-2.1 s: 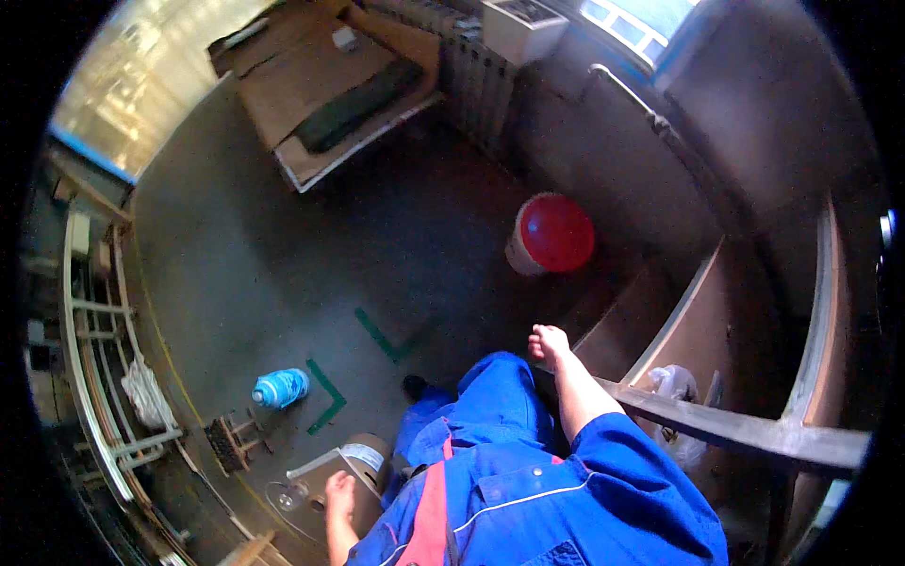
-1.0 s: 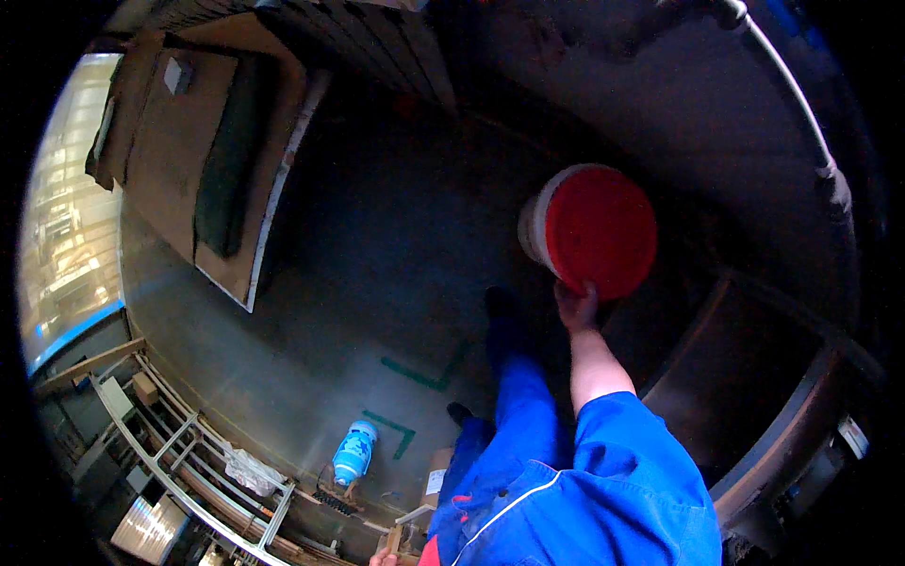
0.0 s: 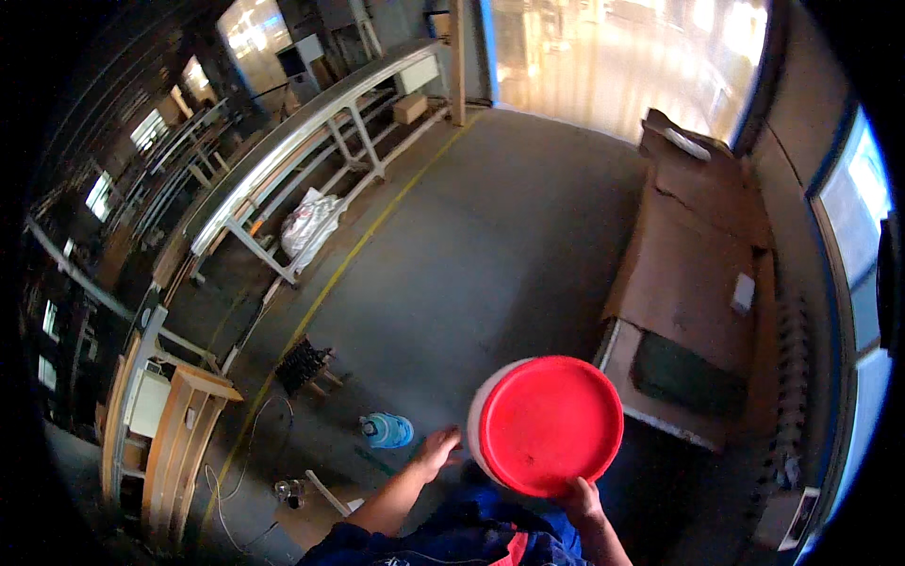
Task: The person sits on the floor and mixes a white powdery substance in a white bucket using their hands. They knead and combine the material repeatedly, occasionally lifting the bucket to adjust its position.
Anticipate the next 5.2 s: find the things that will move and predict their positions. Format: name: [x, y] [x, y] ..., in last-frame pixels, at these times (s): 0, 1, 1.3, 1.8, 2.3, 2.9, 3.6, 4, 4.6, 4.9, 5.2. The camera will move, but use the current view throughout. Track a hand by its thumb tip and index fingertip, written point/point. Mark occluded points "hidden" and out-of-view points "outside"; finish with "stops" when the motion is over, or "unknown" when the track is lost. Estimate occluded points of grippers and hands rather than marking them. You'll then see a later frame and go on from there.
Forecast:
white plastic bucket: [523, 429] [417, 160] [417, 118] [434, 80] [436, 69] [439, 71] [444, 67] [445, 69] [436, 91] [426, 111] [421, 124]
red round bucket lid: [553, 426] [504, 148] [532, 136] [486, 96] [458, 59] [458, 59] [462, 52] [464, 53] [451, 69] [445, 65] [413, 61]
left hand: [460, 431]/[464, 427] [388, 180]/[374, 180] [389, 136]/[385, 134] [406, 88]/[400, 88] [413, 70]/[407, 70] [419, 73]/[415, 72] [421, 72]/[417, 71] [421, 72]/[418, 72] [418, 98]/[413, 104] [411, 120]/[407, 127] [411, 133]/[409, 140]
right hand: [569, 482]/[563, 473] [542, 168]/[535, 168] [549, 142]/[559, 136] [503, 108]/[501, 107] [464, 74]/[468, 76] [463, 70]/[468, 73] [464, 66]/[470, 69] [465, 67]/[471, 70] [454, 82]/[460, 84] [459, 66]/[459, 66] [429, 50]/[433, 50]

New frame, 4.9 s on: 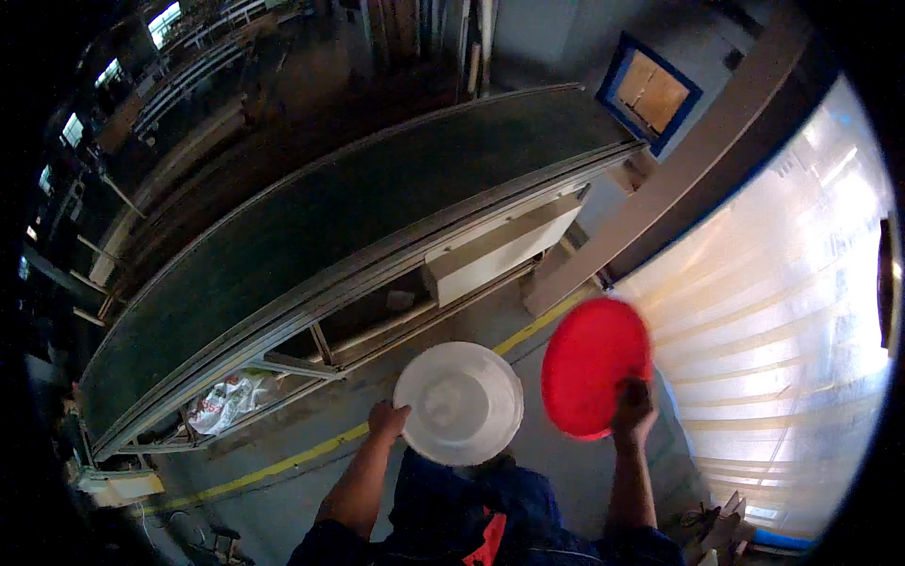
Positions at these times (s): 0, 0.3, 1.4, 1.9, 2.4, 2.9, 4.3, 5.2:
white plastic bucket: [458, 403] [446, 379] [432, 343] [440, 355] stops
red round bucket lid: [597, 368] [524, 236] hidden hidden hidden hidden hidden hidden
left hand: [412, 409]/[398, 409] [409, 398]/[399, 403] [397, 353]/[392, 360] [402, 370]/[402, 374] [401, 372]/[399, 378] stops
right hand: [622, 389]/[625, 380] [603, 253]/[615, 237] [503, 261]/[498, 251] [458, 315]/[458, 302] [465, 316]/[460, 307] [463, 316]/[460, 309] stops

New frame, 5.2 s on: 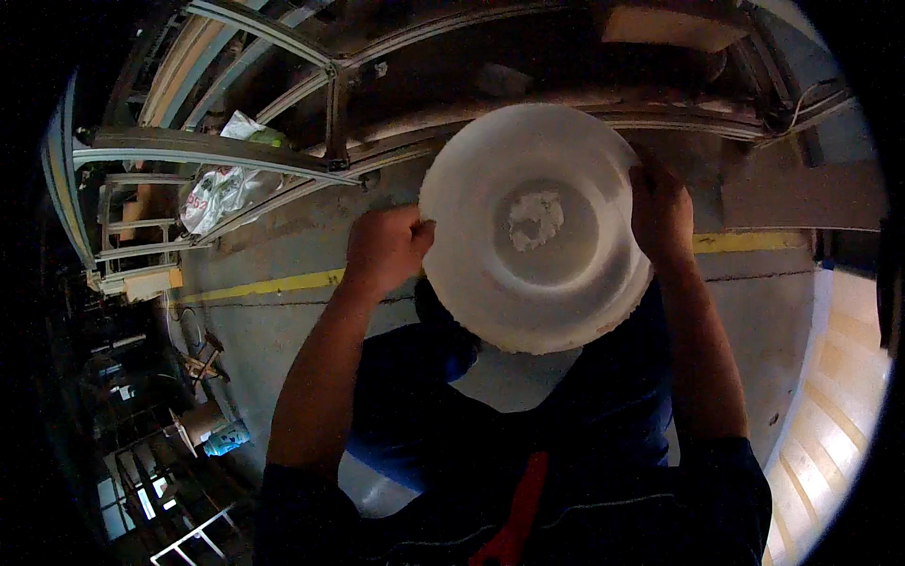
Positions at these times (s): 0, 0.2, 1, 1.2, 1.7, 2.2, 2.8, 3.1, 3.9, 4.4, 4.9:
white plastic bucket: [537, 226] [537, 227] [536, 228] [535, 229] [503, 228] [490, 231] [502, 224] [505, 225] [502, 220] [517, 231] [515, 233]
translucent strip of dried glue film: hidden hidden hidden hidden hidden hidden [403, 215] [407, 218] [412, 212] [422, 206] [424, 204]
left hand: [433, 227]/[415, 232] [433, 227]/[419, 229] [442, 228]/[441, 228] [453, 227]/[450, 227] [535, 242]/[529, 243] [356, 193]/[362, 195] [374, 205]/[408, 209] [375, 213]/[402, 214] [411, 217]/[406, 209] [392, 203]/[406, 207] [396, 201]/[412, 208]
right hand: [639, 169]/[632, 149] [638, 167]/[632, 147] [638, 173]/[633, 156] [638, 174]/[633, 157] [608, 183]/[606, 156] [438, 239]/[460, 200] [396, 213]/[414, 219] [405, 217]/[417, 221] [414, 225]/[427, 214] [429, 213]/[442, 208] [433, 205]/[449, 206]

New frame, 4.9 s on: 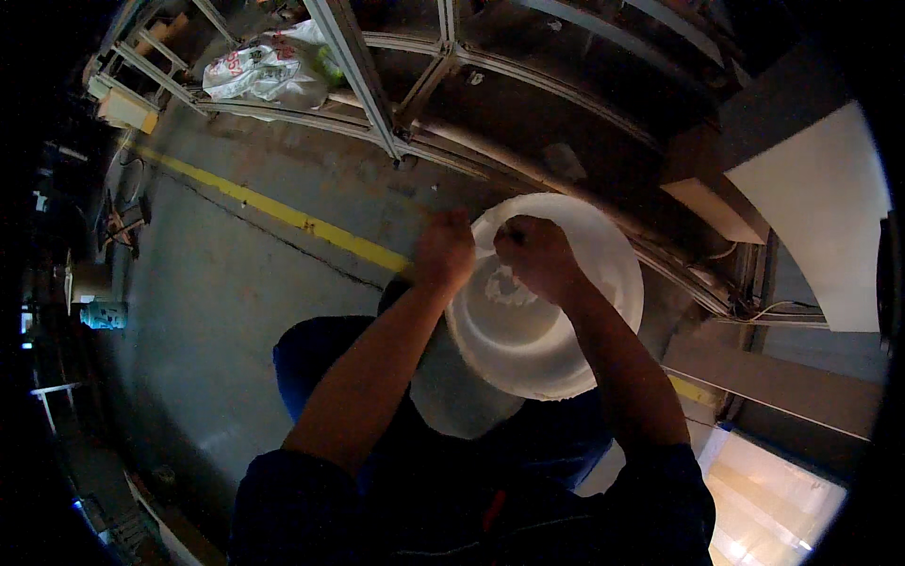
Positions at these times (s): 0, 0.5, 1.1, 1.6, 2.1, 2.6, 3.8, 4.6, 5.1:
white plastic bucket: [543, 296] [542, 295] [540, 302] [551, 287] [549, 290] [557, 282] [576, 274] [583, 275] [593, 280]
translucent strip of dried glue film: [489, 231] [487, 238] [472, 260] [469, 278] [466, 285] [472, 284] [461, 264] [468, 236] [479, 239]
left hand: [457, 209]/[456, 222] [486, 220]/[483, 227] [515, 227]/[496, 222] [501, 227]/[478, 226] [507, 222]/[484, 226] [503, 211]/[479, 225] [472, 231]/[460, 227] [469, 205]/[465, 195] [486, 211]/[486, 193]
right hand: [500, 238]/[505, 245] [483, 261]/[483, 255] [459, 287]/[458, 276] [463, 311]/[467, 293] [453, 317]/[464, 297] [464, 307]/[474, 293] [463, 314]/[474, 291] [469, 308]/[475, 290] [469, 303]/[475, 282]

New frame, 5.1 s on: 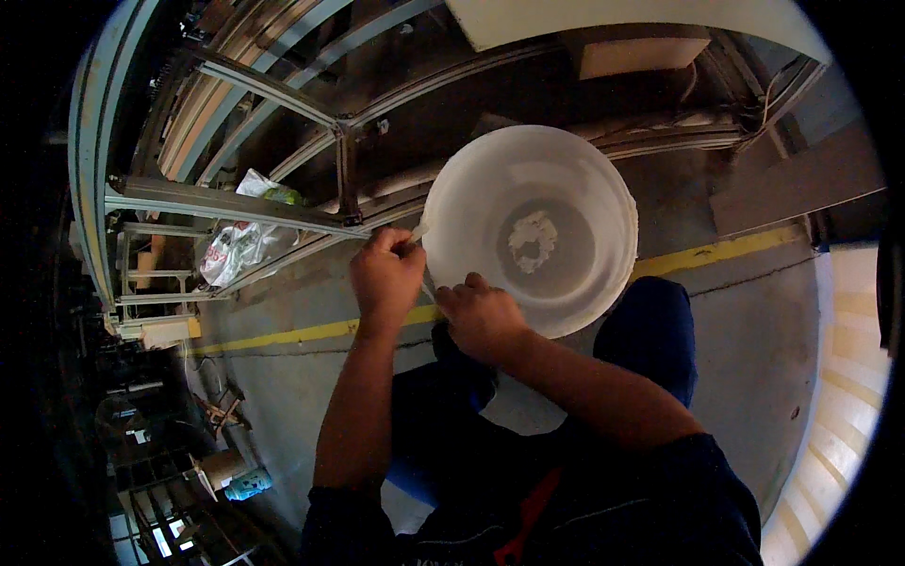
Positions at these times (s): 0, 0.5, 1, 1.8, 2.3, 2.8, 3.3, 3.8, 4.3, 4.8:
translucent strip of dried glue film: [426, 269] [437, 284] [457, 288] [490, 261] [531, 235] [644, 186] [561, 192] [557, 265] [543, 283] [537, 294]
left hand: [412, 246]/[404, 232] [424, 250]/[423, 242] [457, 252]/[455, 236] [456, 253]/[448, 232] [452, 250]/[451, 238] [454, 252]/[453, 240] [527, 306]/[505, 267] [559, 331]/[543, 322] [561, 327]/[548, 318] [549, 353]/[550, 337]
right hand: [457, 321]/[451, 302] [456, 316]/[454, 291] [465, 307]/[460, 288] [486, 278]/[494, 287] [520, 253]/[531, 257] [621, 188]/[625, 185] [556, 221]/[562, 192] [571, 234]/[580, 214] [578, 242]/[575, 235] [575, 240]/[576, 234]

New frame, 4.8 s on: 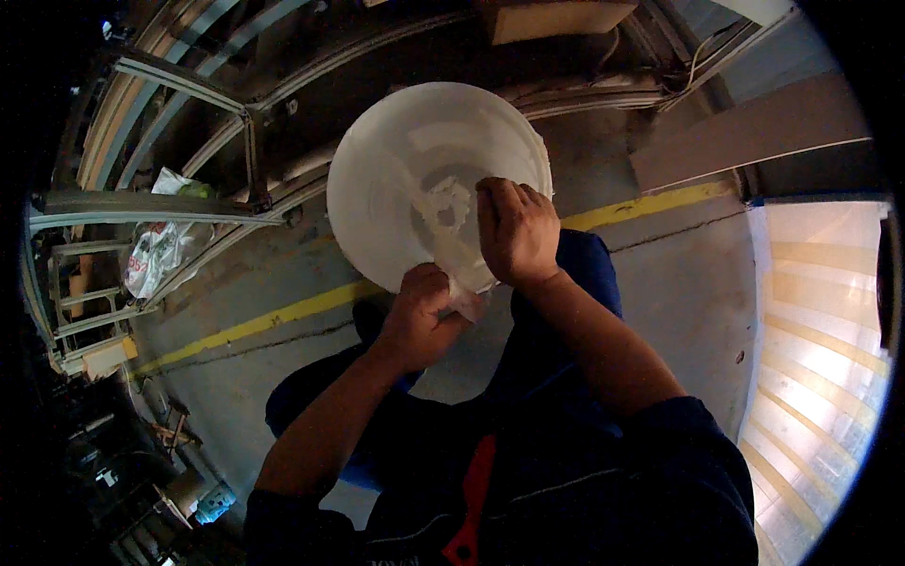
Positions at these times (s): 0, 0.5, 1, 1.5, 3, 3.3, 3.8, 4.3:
translucent strip of dried glue film: [450, 255] [453, 273] [441, 258] [440, 252] [440, 237] stops
left hand: [470, 316]/[469, 298] [463, 325]/[463, 307] [461, 343]/[459, 322] [428, 319]/[425, 286] [392, 313]/[380, 318] [406, 284]/[406, 300] [398, 289]/[401, 293] [295, 278]/[300, 286]

